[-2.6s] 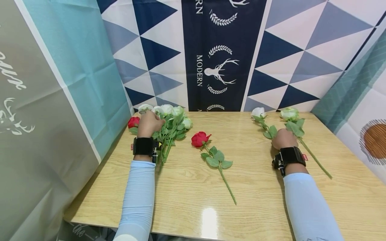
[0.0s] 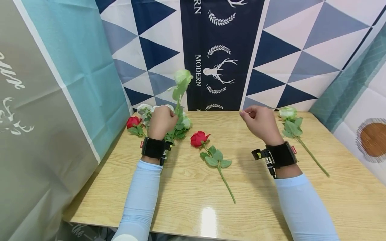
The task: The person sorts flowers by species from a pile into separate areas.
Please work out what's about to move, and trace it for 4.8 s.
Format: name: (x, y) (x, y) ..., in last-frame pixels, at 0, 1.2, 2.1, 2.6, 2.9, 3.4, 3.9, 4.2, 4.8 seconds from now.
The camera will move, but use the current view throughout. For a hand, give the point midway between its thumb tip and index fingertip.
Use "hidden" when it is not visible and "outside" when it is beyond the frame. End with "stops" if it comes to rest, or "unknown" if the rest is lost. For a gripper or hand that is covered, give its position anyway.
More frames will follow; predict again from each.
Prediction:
pale green rose with leafy stem: (179, 98) (205, 123) (200, 125) (206, 110) (222, 96) (272, 82) (311, 94) (312, 106) (308, 126)
left hand: (178, 119) (200, 133) (202, 136) (209, 133) (213, 125) (197, 118) (183, 119) (182, 119) (180, 121)
right hand: (247, 113) (209, 131) (205, 131) (210, 126) (229, 111) (277, 93) (318, 103) (320, 115) (318, 139)

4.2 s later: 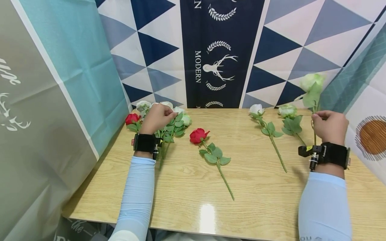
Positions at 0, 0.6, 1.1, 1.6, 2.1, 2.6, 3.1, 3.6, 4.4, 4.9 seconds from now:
pale green rose with leafy stem: (314, 104) (308, 123) (303, 128) (301, 128) (305, 135) stops
white rose with leafy stem: (176, 121) (176, 121) (176, 121) (176, 121) (176, 121) (174, 121) (173, 121) (172, 114) (183, 100) (209, 107)
left hand: (181, 117) (179, 119) (179, 120) (177, 127) (175, 133) (179, 134) (178, 133) (175, 125) (188, 114) (206, 124)
right hand: (320, 113) (317, 137) (316, 137) (318, 132) (312, 126) (292, 117) (274, 116) (273, 114) (257, 110) (232, 111)

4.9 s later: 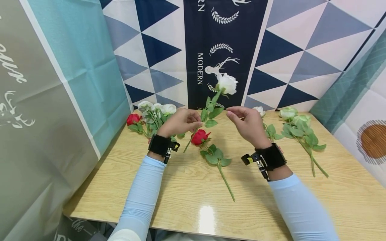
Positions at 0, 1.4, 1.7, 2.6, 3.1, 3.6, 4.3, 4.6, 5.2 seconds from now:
white rose with leafy stem: (210, 108) (211, 117) (217, 103) (217, 106) (240, 96) (253, 108) (250, 129) (248, 131) (247, 132)
left hand: (207, 124) (209, 128) (216, 125) (222, 126) (207, 117) (185, 112) (179, 114) (176, 121) (170, 127)
right hand: (234, 111) (222, 117) (229, 108) (225, 118) (250, 108) (267, 120) (265, 135) (261, 138) (260, 138)

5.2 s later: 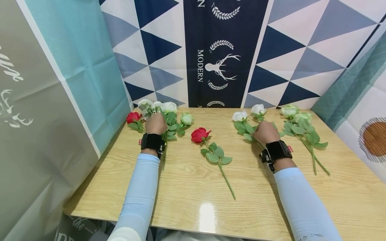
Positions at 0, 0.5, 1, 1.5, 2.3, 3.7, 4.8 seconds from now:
white rose with leafy stem: (169, 119) (170, 119) (173, 118) (173, 103) (187, 88) (220, 111) (216, 119)
left hand: (170, 126) (172, 130) (173, 129) (172, 116) (189, 104) (219, 126) (215, 122)
right hand: (262, 136) (262, 129) (259, 123) (257, 117) (247, 114) (227, 115) (223, 117)

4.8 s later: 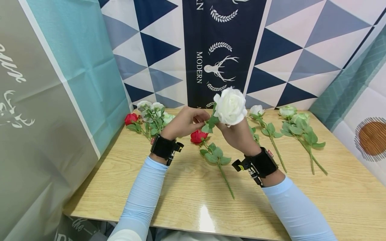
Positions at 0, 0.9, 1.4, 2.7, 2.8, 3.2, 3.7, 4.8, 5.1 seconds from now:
white rose with leafy stem: (215, 119) (232, 95) (253, 98) (254, 124) (254, 124) (252, 126) stops
pale green rose with bare stem: (165, 125) (165, 125) (165, 125) (165, 125) (165, 125) (165, 125) (167, 128) (169, 116) (168, 107)
left hand: (214, 123) (219, 119) (186, 117) (172, 135) (172, 135) (171, 133) (173, 135) (172, 126) (171, 118)
right hand: (222, 118) (235, 109) (263, 107) (267, 134) (267, 136) (268, 137) (268, 134) (268, 129) (265, 126)

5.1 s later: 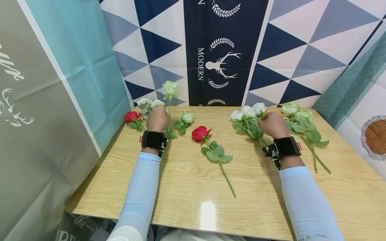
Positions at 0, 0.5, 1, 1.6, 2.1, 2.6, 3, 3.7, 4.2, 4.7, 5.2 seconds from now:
pale green rose with bare stem: (169, 105) (188, 94) (209, 101) (217, 109) (214, 117) (213, 120) (215, 107) (210, 97) (230, 81) (289, 79) (299, 109)
left hand: (172, 116) (194, 107) (213, 118) (220, 127) (214, 126) (213, 126) (218, 126) (218, 114) (205, 107) (173, 111) (168, 113)
right hand: (267, 124) (253, 112) (225, 111) (221, 117) (217, 120) (217, 120) (219, 118) (216, 122) (241, 106) (300, 97) (315, 124)

